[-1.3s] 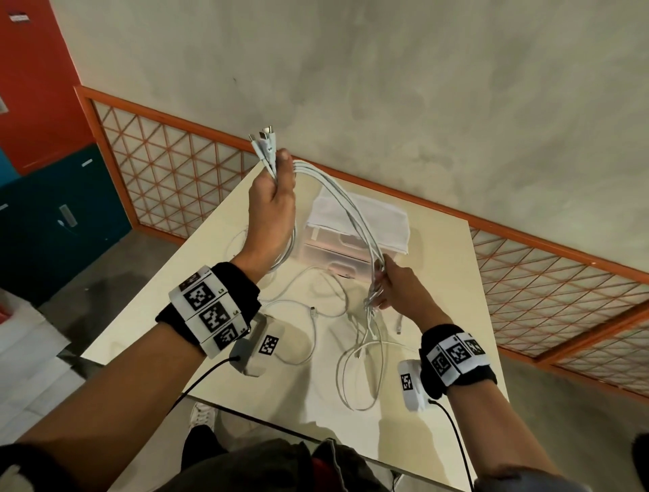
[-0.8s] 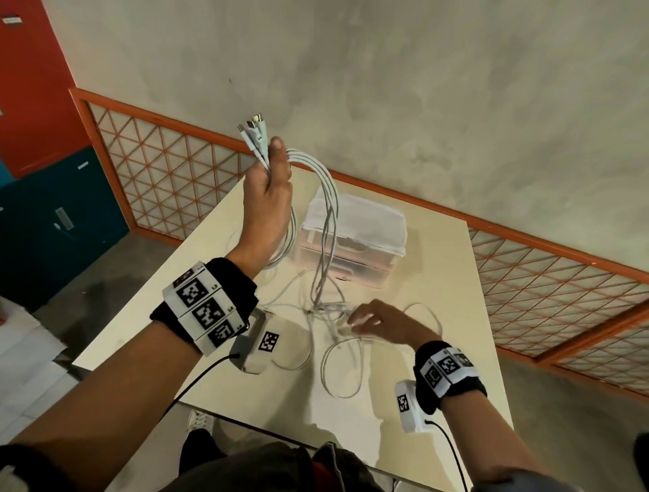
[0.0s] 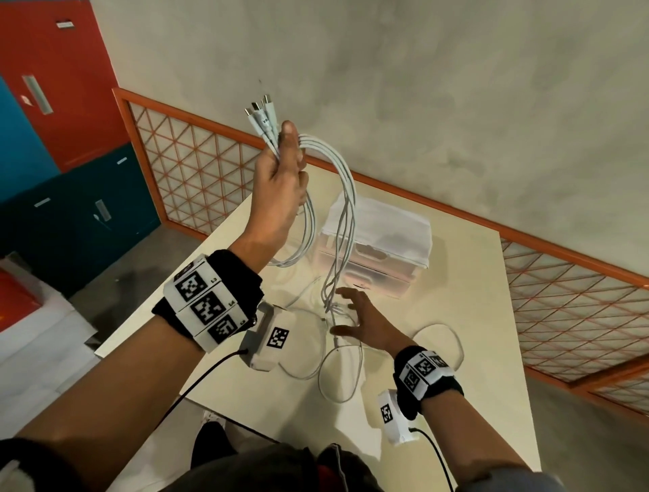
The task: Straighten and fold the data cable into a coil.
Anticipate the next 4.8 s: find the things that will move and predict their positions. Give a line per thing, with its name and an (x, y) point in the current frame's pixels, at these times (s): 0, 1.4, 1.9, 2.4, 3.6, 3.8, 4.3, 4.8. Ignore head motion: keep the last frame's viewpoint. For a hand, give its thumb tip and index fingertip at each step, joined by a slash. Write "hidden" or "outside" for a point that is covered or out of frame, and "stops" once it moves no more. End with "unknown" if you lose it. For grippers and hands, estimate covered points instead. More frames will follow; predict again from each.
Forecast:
bundle of white data cables: (343, 208) (332, 223) (386, 215) (402, 314) (341, 285) (323, 301) (270, 331) (239, 334)
left hand: (290, 127)/(296, 165) (305, 138)/(296, 180) (355, 121)/(349, 162) (404, 243)/(395, 274) (294, 147)/(311, 192) (292, 153)/(295, 196) (263, 224)/(243, 252) (229, 248)/(219, 263)
right hand: (331, 329)/(334, 299) (372, 332)/(365, 322) (427, 299)/(424, 293) (464, 240)/(459, 239) (382, 319)/(386, 335) (378, 356)/(387, 342) (317, 281)/(318, 288) (259, 298)/(268, 295)

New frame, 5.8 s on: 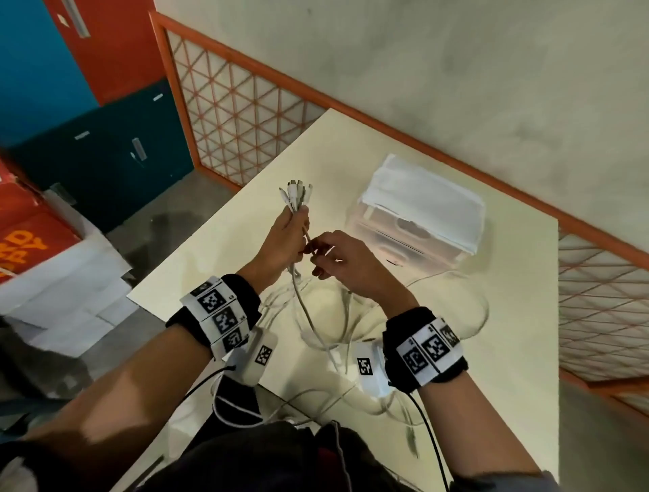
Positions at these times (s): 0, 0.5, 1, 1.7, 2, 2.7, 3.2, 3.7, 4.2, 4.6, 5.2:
bundle of white data cables: (309, 294) (360, 246) (377, 275) (424, 227) (415, 212) (410, 247) (410, 227) (414, 238) (370, 282) (400, 261) (397, 285)
left hand: (306, 206)/(306, 226) (375, 145)/(375, 182) (385, 199)/(363, 209) (393, 175)/(385, 182) (335, 131)/(326, 133) (398, 210)/(412, 231) (395, 175)/(385, 213) (373, 178)/(369, 216) (423, 196)/(400, 231) (416, 184)/(410, 218) (369, 234)/(360, 228)
right hand: (312, 255)/(306, 249) (318, 265)/(329, 254) (377, 277)/(391, 295) (396, 259)/(424, 277) (427, 266)/(445, 288) (421, 208)/(413, 259) (434, 227)/(426, 274) (448, 281)/(481, 300) (381, 317)/(385, 259) (374, 266)/(389, 295) (422, 232)/(428, 272)

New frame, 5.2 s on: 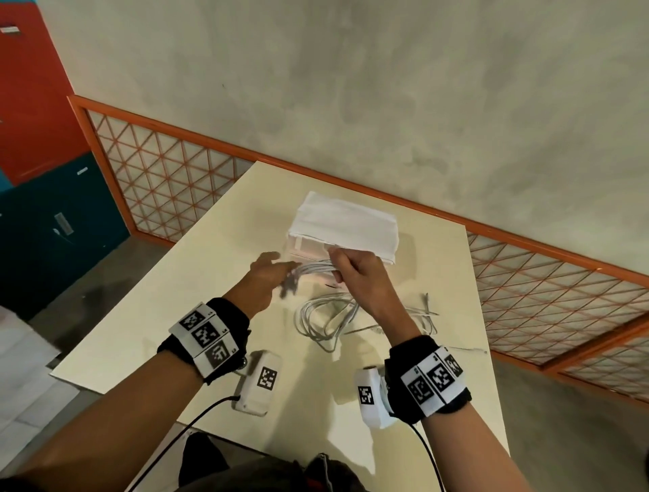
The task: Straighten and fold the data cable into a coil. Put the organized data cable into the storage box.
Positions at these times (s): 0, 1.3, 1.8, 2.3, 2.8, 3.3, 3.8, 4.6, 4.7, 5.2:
bundle of white data cables: (324, 299) (324, 273) (315, 277) (317, 292) (319, 297) (315, 281) (291, 252) (275, 273) (282, 267) (305, 264)
left hand: (296, 260)/(289, 257) (309, 230)/(323, 251) (329, 240)/(333, 263) (352, 276)/(346, 290) (352, 276)/(341, 295) (309, 227)/(333, 261) (291, 217)/(296, 236) (269, 203)/(274, 224) (290, 210)/(290, 233) (319, 229)/(318, 258)
right hand: (331, 247)/(341, 280) (345, 240)/(340, 279) (325, 248)/(308, 285) (319, 232)/(325, 249) (322, 231)/(335, 227) (340, 210)/(322, 227) (298, 254)/(297, 283) (323, 279)/(313, 286) (319, 282)/(310, 275) (309, 279)/(320, 269)

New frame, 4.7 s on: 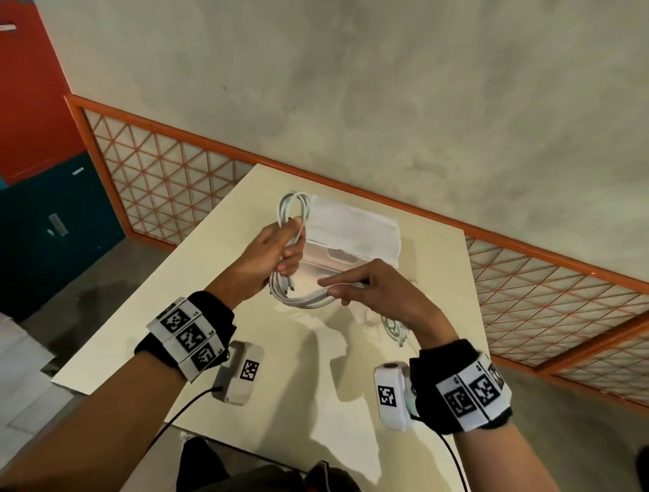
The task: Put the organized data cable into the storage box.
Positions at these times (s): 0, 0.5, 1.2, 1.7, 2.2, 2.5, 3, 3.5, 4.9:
bundle of white data cables: (291, 274) (315, 271) (311, 276) (328, 296) (331, 295) (333, 297) (324, 287) (326, 273) (284, 237)
left hand: (299, 217)/(300, 240) (329, 236)/(328, 265) (334, 256)/(327, 278) (347, 273)/(361, 292) (342, 240)/(349, 297) (344, 254)/(343, 301) (354, 280)/(340, 302) (337, 249)/(348, 269) (279, 196)/(293, 219)
right hand: (328, 289)/(319, 282) (320, 286)/(331, 276) (347, 263)/(365, 291) (356, 249)/(383, 275) (352, 250)/(372, 271) (339, 246)/(353, 261) (356, 221)/(364, 259) (362, 243)/(348, 265) (307, 273)/(287, 256)

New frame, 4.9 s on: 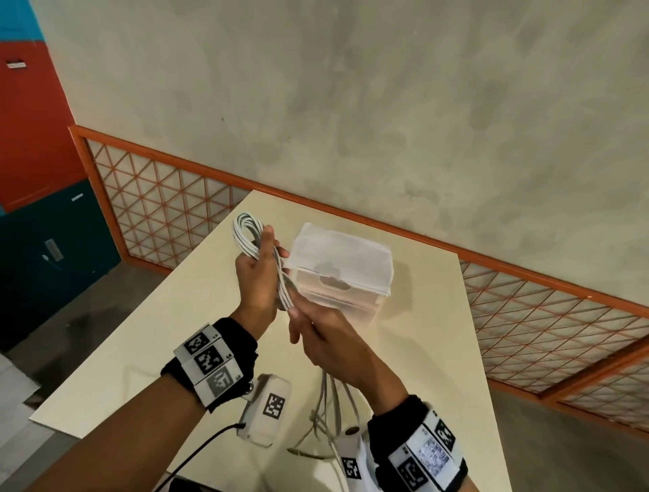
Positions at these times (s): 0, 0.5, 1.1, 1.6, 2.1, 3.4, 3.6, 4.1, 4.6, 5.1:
bundle of white data cables: (272, 269) (270, 274) (320, 291) (310, 291) (324, 308) (327, 327) (331, 330) (330, 335) (335, 307) (335, 305)
left hand: (268, 227)/(282, 250) (255, 223)/(262, 240) (337, 253)/(330, 283) (329, 253)/(329, 281) (354, 282)/(355, 310) (345, 274)/(343, 332) (344, 289)/(343, 336) (358, 326)/(336, 343) (355, 284)/(350, 314) (355, 282)/(364, 283)
right hand: (294, 306)/(275, 288) (306, 339)/(289, 300) (343, 291)/(338, 286) (327, 328)/(331, 298) (331, 330)/(349, 279) (355, 285)/(362, 305) (342, 280)/(360, 304) (340, 276)/(361, 279) (363, 288)/(365, 290) (351, 293)/(344, 278)

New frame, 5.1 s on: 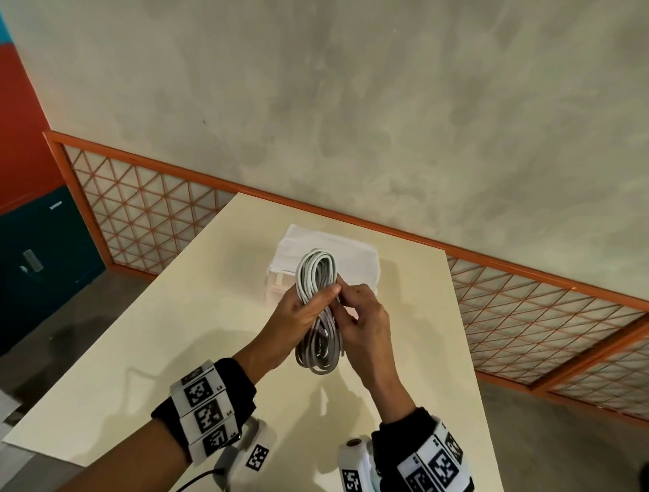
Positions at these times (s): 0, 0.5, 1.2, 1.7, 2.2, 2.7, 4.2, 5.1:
bundle of white data cables: (317, 309) (309, 316) (308, 313) (318, 315) (306, 316) (305, 319) (307, 349) (335, 366)
left hand: (337, 285)/(346, 286) (323, 288)/(339, 291) (327, 291)/(329, 304) (345, 307)/(345, 303) (332, 300)/(331, 294) (310, 266)/(318, 250) (321, 288)/(302, 305) (299, 299)/(314, 316)
right hand: (334, 296)/(327, 281) (319, 301)/(318, 278) (300, 317)/(307, 299) (293, 340)/(292, 316) (283, 338)/(286, 328) (286, 343)/(296, 346) (284, 351)/(299, 367) (326, 356)/(326, 384)

